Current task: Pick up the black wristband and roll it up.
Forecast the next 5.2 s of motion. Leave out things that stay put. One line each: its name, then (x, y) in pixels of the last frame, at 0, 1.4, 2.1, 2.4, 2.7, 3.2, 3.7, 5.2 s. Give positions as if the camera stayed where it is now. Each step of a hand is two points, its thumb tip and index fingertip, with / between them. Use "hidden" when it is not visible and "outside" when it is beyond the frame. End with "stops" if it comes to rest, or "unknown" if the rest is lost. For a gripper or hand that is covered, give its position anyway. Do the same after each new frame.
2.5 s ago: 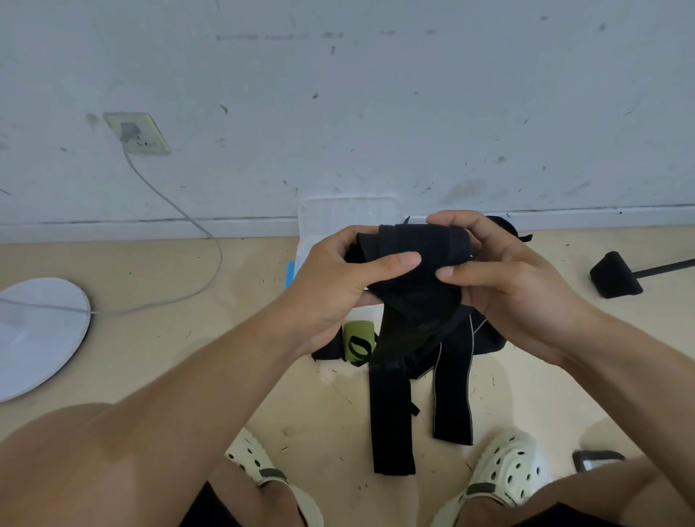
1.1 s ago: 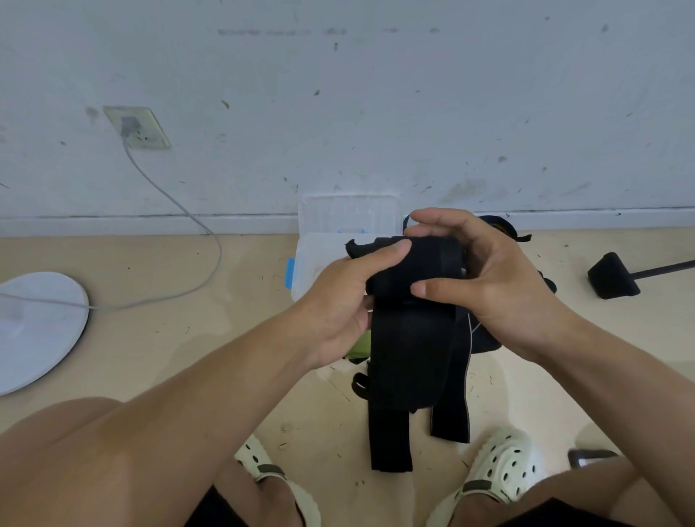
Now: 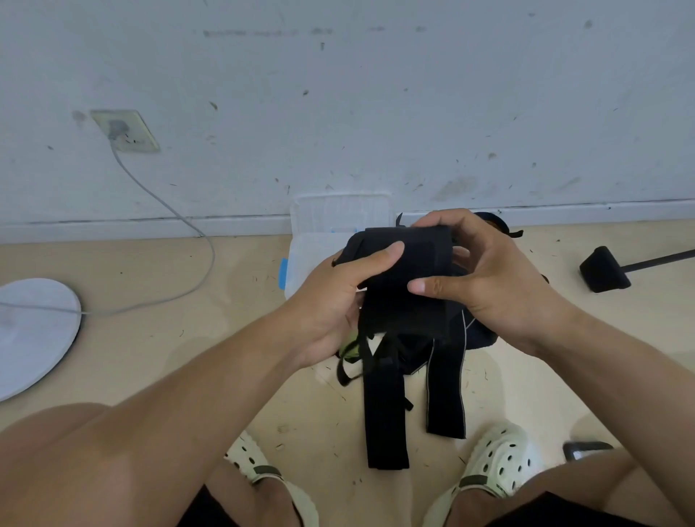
black wristband with thumb loop: (406, 274) (402, 264) (379, 311) (362, 323) (347, 297) (377, 305) (355, 343) (363, 361)
left hand: (401, 252)/(409, 253) (395, 249)/(390, 244) (372, 271)/(395, 287) (353, 302)/(375, 306) (321, 302)/(350, 290) (371, 312)/(366, 253) (379, 422)/(353, 319) (363, 443)/(348, 323)
right hand: (410, 289)/(418, 232) (413, 267)/(413, 225) (379, 280)/(373, 269) (371, 295)/(357, 285) (342, 290)/(359, 263) (381, 317)/(380, 299) (370, 337)/(353, 359) (342, 397)/(347, 389)

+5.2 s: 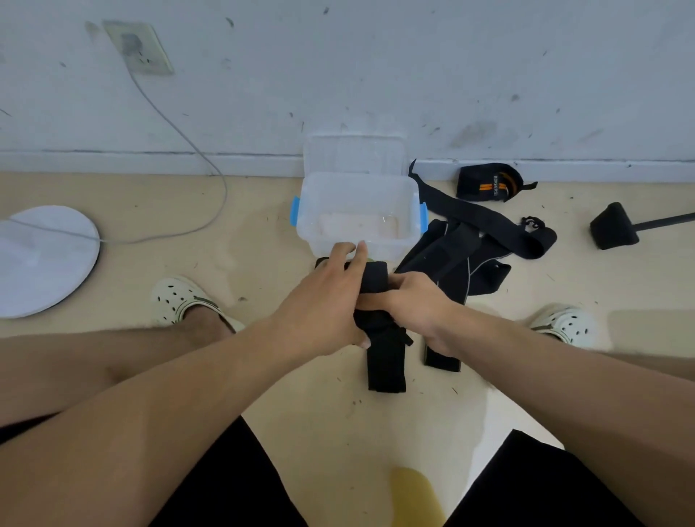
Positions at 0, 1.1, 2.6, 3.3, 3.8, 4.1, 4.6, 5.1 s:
black wristband with thumb loop: (371, 285) (328, 305) (329, 315) stops
black XUEYING wristband: (387, 359) (387, 359) (383, 345) (383, 235) (436, 272) (442, 279) (454, 296) (426, 281)
left hand: (370, 345)/(361, 240) (322, 338)/(318, 306) (360, 369)/(362, 350) (395, 226)/(392, 249) (444, 254)/(453, 262) (423, 200)/(450, 259) (437, 233)/(459, 264) (385, 251)/(391, 252)
right hand: (353, 303)/(357, 299) (327, 315)/(337, 310) (379, 351)/(399, 350) (383, 286)/(378, 264) (438, 182)/(427, 188) (452, 179)/(444, 166) (447, 206)/(438, 161) (438, 195)/(439, 194)

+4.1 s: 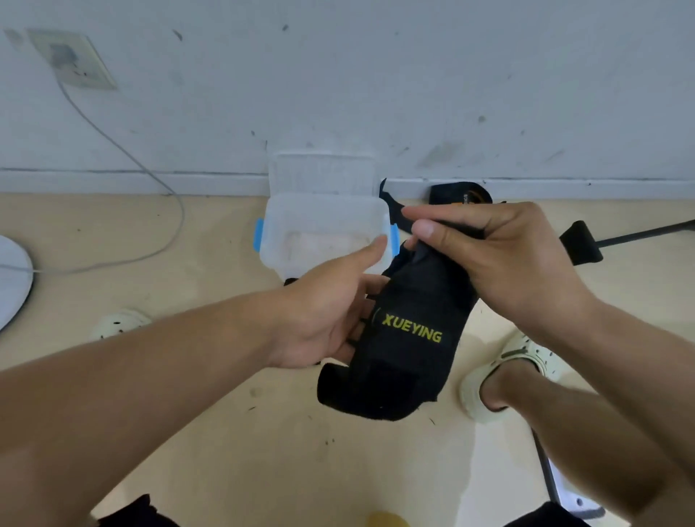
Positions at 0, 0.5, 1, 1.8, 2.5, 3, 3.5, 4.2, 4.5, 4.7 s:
black XUEYING wristband: (413, 326) (427, 342) (396, 327) (389, 294) (340, 322) (354, 312) (361, 272) (378, 266) (358, 247) (352, 234)
black XUEYING wristband: (411, 279) (411, 279) (411, 279) (411, 279) (411, 279) (417, 275) (475, 213) (422, 320) (424, 276) (414, 257)
left hand: (388, 241)/(420, 303) (406, 277)/(431, 307) (350, 293)/(355, 297) (386, 258)/(396, 257) (338, 305)/(335, 313) (349, 286)/(354, 300) (349, 242)/(360, 249) (380, 244)/(396, 265) (392, 269)/(388, 237) (382, 252)/(378, 226)
right hand: (418, 224)/(408, 209) (415, 248)/(403, 199) (404, 241)/(404, 243) (430, 198)/(426, 191) (390, 325)/(406, 316) (412, 285)/(417, 291) (486, 168)/(485, 166) (430, 306)/(416, 245) (430, 259)/(424, 200) (438, 236)/(417, 208)

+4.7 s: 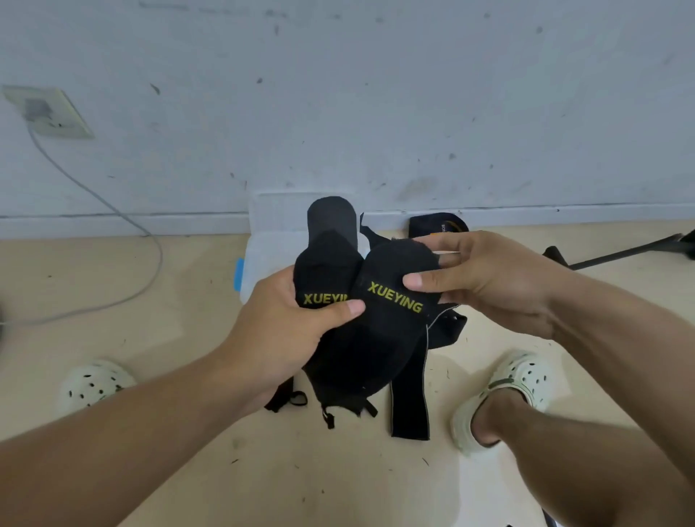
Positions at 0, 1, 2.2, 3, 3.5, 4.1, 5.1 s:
black XUEYING wristband: (328, 285) (331, 262) (337, 268) (342, 279) (336, 314) (336, 300) (333, 265)
black XUEYING wristband: (389, 310) (354, 324) (371, 336) (380, 341) (390, 331) (398, 318) (375, 301)
left hand: (358, 303)/(353, 276) (353, 292)/(342, 278) (364, 317)/(355, 289) (372, 320)/(363, 294) (357, 280)/(366, 285) (326, 237)/(341, 274) (322, 248)/(327, 268)
right hand: (411, 288)/(391, 256) (372, 283)/(375, 291) (393, 247)/(385, 266) (398, 254)/(396, 243) (380, 287)/(384, 265) (408, 263)/(408, 253) (401, 235)/(381, 242)

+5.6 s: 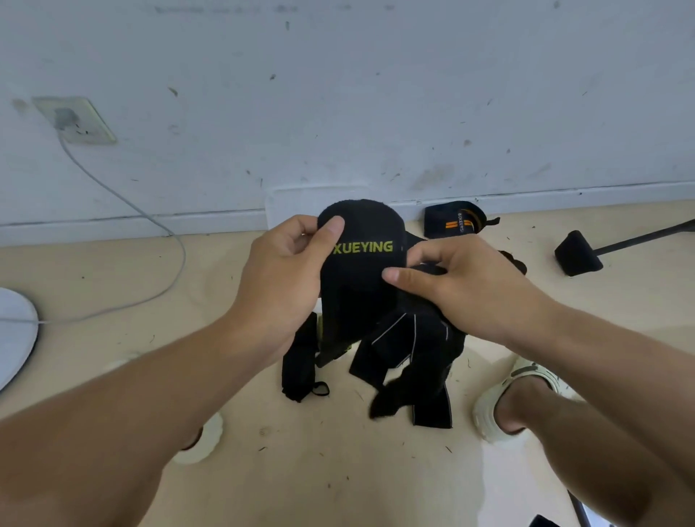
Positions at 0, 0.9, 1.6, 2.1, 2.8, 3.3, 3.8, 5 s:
black XUEYING wristband: (362, 266) (359, 277) (334, 257) (345, 232) (344, 232) (355, 264) (378, 361) (373, 268)
black XUEYING wristband: (429, 353) (436, 314) (398, 321) (384, 321) (375, 324) (350, 359) (300, 398) (361, 332)
left hand: (338, 217)/(347, 239) (365, 264)/(367, 241) (326, 247)/(330, 226) (350, 252)/(357, 224) (360, 274)/(348, 228) (365, 269)/(364, 254) (365, 245)/(364, 250) (358, 247)/(366, 253)
right hand: (381, 269)/(400, 289) (400, 237)/(389, 256) (390, 261)/(383, 254) (379, 261)/(377, 274) (374, 261)/(382, 275) (386, 252)/(411, 303) (412, 370)/(396, 365) (384, 323)/(368, 247)

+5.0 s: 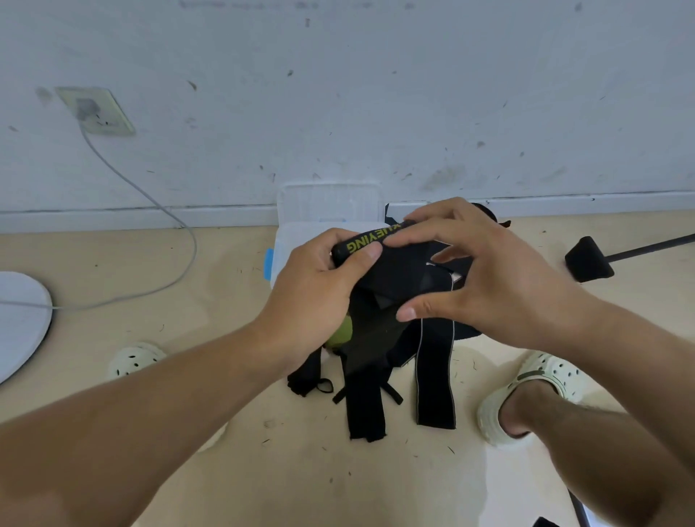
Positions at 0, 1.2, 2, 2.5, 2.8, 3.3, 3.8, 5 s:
black XUEYING wristband: (389, 263) (393, 261) (401, 240) (392, 253) (389, 251) (392, 268) (393, 268) (387, 258)
black XUEYING wristband: (375, 326) (379, 321) (391, 322) (383, 319) (382, 323) (393, 340) (392, 333) (386, 328)
left hand: (374, 242)/(381, 248) (391, 267)/(390, 257) (388, 237)/(402, 254) (378, 246)/(392, 247) (376, 258)/(383, 244) (389, 276)/(390, 259) (379, 248)/(389, 263) (391, 235)/(390, 247)
right hand: (399, 318)/(385, 242) (405, 285)/(388, 243) (412, 250)/(406, 234) (406, 280)/(397, 241) (416, 265)/(395, 230) (399, 282)/(393, 259) (400, 286)/(401, 258) (409, 267)/(399, 243)

